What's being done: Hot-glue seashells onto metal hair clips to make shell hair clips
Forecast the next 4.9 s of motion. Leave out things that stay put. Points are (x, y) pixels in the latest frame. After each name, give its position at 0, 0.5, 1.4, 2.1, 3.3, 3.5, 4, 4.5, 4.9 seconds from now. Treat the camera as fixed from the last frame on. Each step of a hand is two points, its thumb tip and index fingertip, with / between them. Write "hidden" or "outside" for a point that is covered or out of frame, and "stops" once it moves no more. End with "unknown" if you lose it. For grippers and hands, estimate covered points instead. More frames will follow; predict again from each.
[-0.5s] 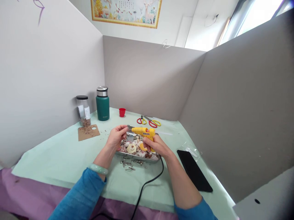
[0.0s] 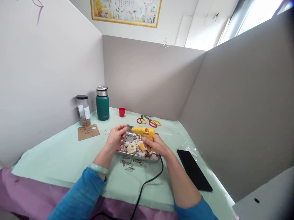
yellow hot glue gun: (147, 133) (147, 133) (147, 133) (148, 135) (142, 148) stops
metal hair clip: (127, 126) (127, 127) (127, 127) (127, 127) (111, 125) (112, 126) (111, 125) (121, 127) (130, 127)
small speckled seashell: hidden hidden hidden hidden hidden hidden (123, 130) (129, 126) (134, 129)
left hand: (129, 128)/(128, 127) (130, 128)/(128, 127) (130, 128)/(128, 128) (128, 127)/(126, 127) (112, 125)/(111, 126) (112, 126)/(113, 127) (112, 126)/(113, 127) (122, 127)/(122, 129) (131, 126)/(130, 127)
right hand: (143, 138)/(146, 146) (143, 139)/(147, 147) (143, 139)/(148, 147) (145, 142)/(150, 148) (137, 130)/(135, 133) (135, 130)/(134, 133) (128, 134)/(127, 135) (131, 126)/(132, 125) (137, 129)/(139, 130)

